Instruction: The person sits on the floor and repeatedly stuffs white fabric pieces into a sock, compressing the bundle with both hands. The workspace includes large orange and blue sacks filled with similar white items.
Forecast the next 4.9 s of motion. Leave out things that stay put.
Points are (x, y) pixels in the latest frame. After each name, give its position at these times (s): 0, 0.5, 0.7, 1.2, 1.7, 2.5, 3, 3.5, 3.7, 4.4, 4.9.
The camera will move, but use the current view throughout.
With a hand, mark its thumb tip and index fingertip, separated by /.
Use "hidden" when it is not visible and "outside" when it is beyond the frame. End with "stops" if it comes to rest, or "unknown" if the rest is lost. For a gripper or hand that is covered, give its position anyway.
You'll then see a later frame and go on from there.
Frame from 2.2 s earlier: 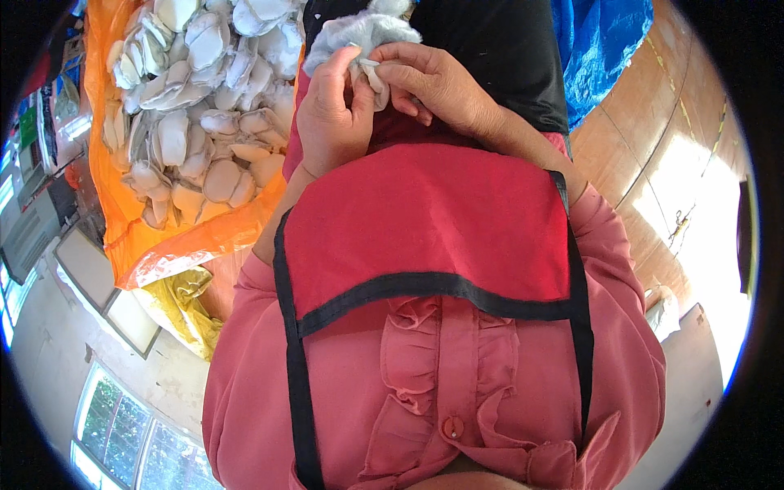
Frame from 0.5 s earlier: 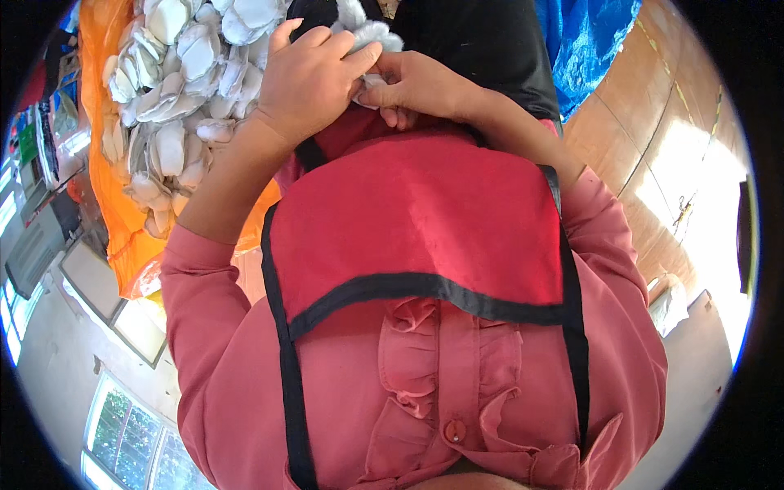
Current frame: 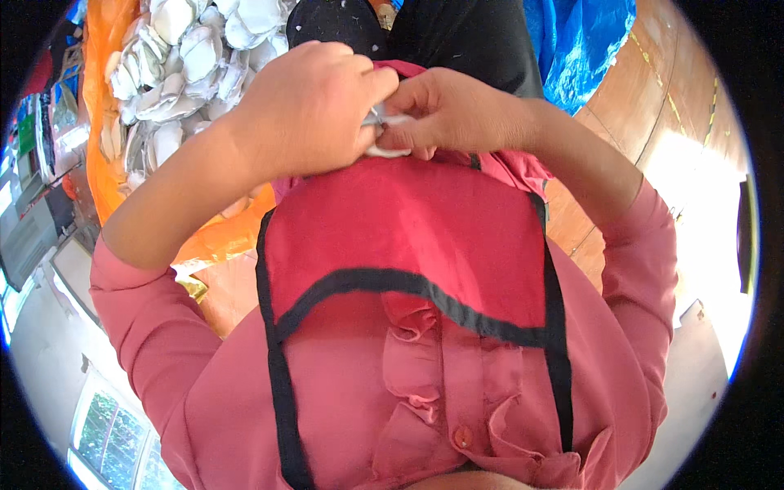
grey and white plush toy skin: (379, 125) (377, 171) (374, 167) (368, 132) (370, 124) (375, 127) (377, 130) (376, 128) (378, 128) (366, 86) (363, 75)
left hand: (361, 123)/(364, 100) (357, 189)/(356, 170) (356, 185)/(357, 166) (358, 122)/(375, 100) (360, 116)/(371, 93) (367, 112)/(381, 89) (365, 119)/(363, 101) (369, 110)/(368, 90) (372, 112)/(372, 91) (344, 84)/(335, 65) (319, 75)/(317, 63)
right hand: (378, 150)/(393, 151) (389, 203)/(390, 195) (388, 201)/(385, 192) (382, 143)/(373, 137) (393, 123)/(378, 133) (398, 108)/(388, 126) (395, 109)/(386, 125) (389, 108)/(388, 108) (391, 109)/(390, 109) (410, 86)/(402, 75) (424, 74)/(426, 64)

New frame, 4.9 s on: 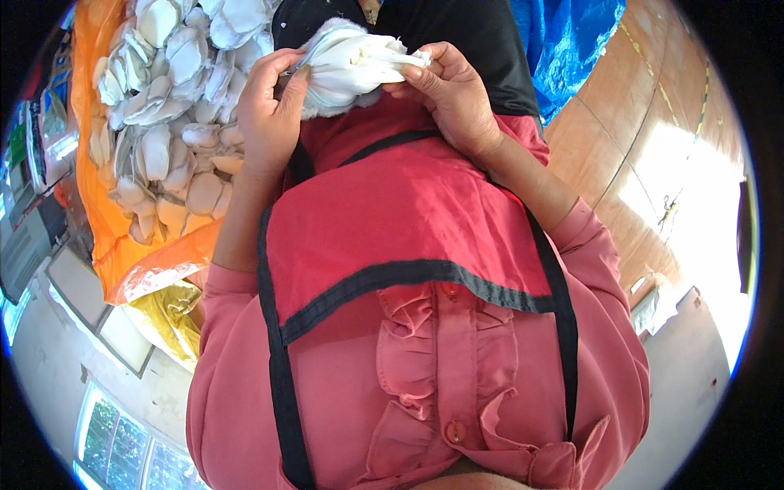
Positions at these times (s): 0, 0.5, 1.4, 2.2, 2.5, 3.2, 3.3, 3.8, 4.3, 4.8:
grey and white plush toy skin: (348, 69) (339, 67) (321, 81) (337, 64) (350, 79) (296, 61) (293, 63) (294, 62) (292, 68) (293, 72)
left hand: (303, 70)/(300, 59) (297, 84)/(283, 71) (307, 87)/(291, 60) (315, 86)/(297, 55) (341, 116)/(322, 64) (292, 92)/(265, 55) (289, 94)/(258, 58) (273, 82)/(255, 55) (284, 80)/(269, 45) (258, 74)/(258, 56)
right hand: (410, 66)/(412, 56) (395, 84)/(407, 69) (337, 91)/(301, 62) (335, 32)/(346, 29) (330, 28)/(342, 29) (312, 54)/(312, 29) (309, 58)/(311, 31) (305, 60)/(316, 37) (314, 62)/(322, 68) (356, 16)/(344, 23)

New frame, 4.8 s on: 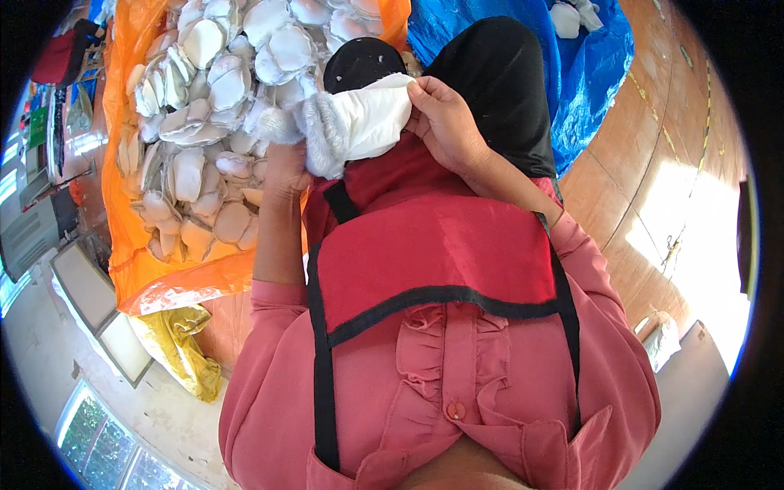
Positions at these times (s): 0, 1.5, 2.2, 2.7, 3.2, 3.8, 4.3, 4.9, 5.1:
grey and white plush toy skin: (345, 122) (343, 138) (337, 141) (330, 130) (339, 121) (343, 137) (352, 137) (362, 121) (359, 118)
left hand: (310, 118)/(309, 99) (315, 125)/(320, 110) (312, 149)/(306, 130) (282, 151)/(272, 122) (307, 131)/(290, 115) (319, 147)/(303, 121) (308, 160)/(286, 129) (321, 158)/(313, 151) (317, 152)/(317, 145)
right hand: (410, 79)/(397, 84) (390, 140)/(386, 130) (373, 159)/(358, 135) (386, 136)/(388, 118) (373, 129)/(359, 105) (378, 151)/(370, 156) (399, 132)/(401, 143) (445, 106)/(374, 81) (409, 113)/(378, 78)

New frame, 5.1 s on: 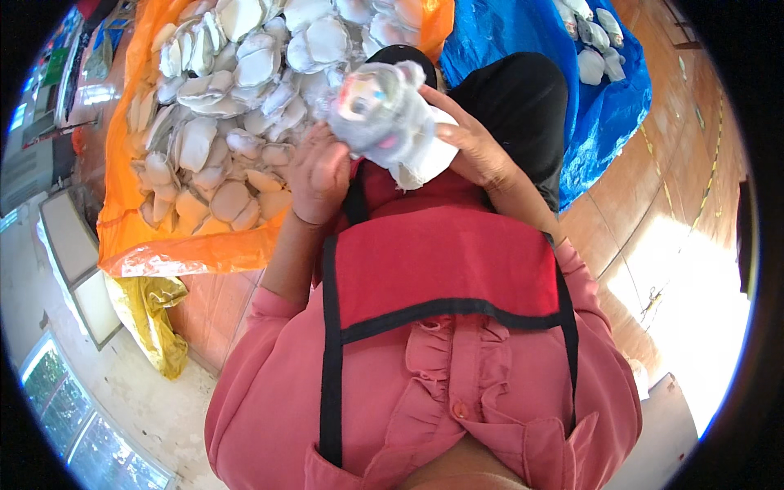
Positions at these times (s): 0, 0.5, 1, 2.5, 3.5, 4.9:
grey and white plush toy skin: (390, 120) (383, 116) (384, 130) (367, 125) (363, 103) (390, 112)
left hand: (340, 145)/(343, 138) (376, 117)/(330, 94) (325, 108)/(330, 92) (355, 124)/(323, 101) (333, 109)/(311, 102) (369, 88)/(391, 84)
right hand: (441, 125)/(413, 87) (395, 143)/(400, 84) (415, 125)/(430, 75) (399, 129)/(398, 118) (420, 135)/(397, 117) (394, 118)/(390, 127)

